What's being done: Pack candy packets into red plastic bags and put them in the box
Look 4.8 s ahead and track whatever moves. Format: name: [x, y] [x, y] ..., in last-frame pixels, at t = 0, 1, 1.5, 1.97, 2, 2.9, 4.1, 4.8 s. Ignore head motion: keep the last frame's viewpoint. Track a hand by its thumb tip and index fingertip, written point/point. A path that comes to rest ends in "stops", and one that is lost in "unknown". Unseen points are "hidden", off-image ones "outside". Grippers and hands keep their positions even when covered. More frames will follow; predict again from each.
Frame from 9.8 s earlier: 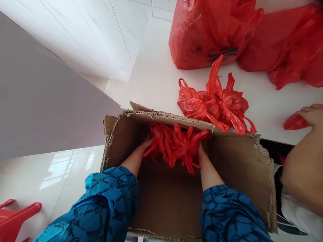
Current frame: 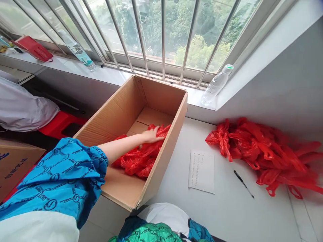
knotted red plastic bag: [214, 137] [214, 137] [214, 137] [214, 137] [214, 137] [215, 135] [197, 161] [196, 159]

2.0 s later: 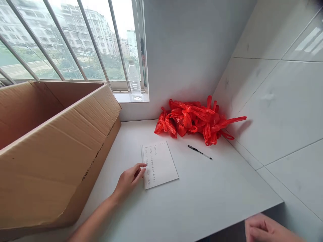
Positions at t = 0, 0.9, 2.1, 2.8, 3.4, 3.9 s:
knotted red plastic bag: [161, 125] [156, 125] [150, 161] stops
left hand: [144, 168]/[147, 167] [139, 171]/[143, 171] [142, 162]/[145, 154] [147, 168]/[147, 150] stops
right hand: [242, 220]/[240, 227] [161, 124]/[158, 120] [158, 164]/[156, 154] [149, 163]/[151, 148] stops

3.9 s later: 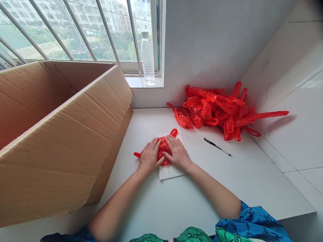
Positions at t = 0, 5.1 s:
right hand: [164, 152]/[165, 138] [172, 127]/[171, 123]

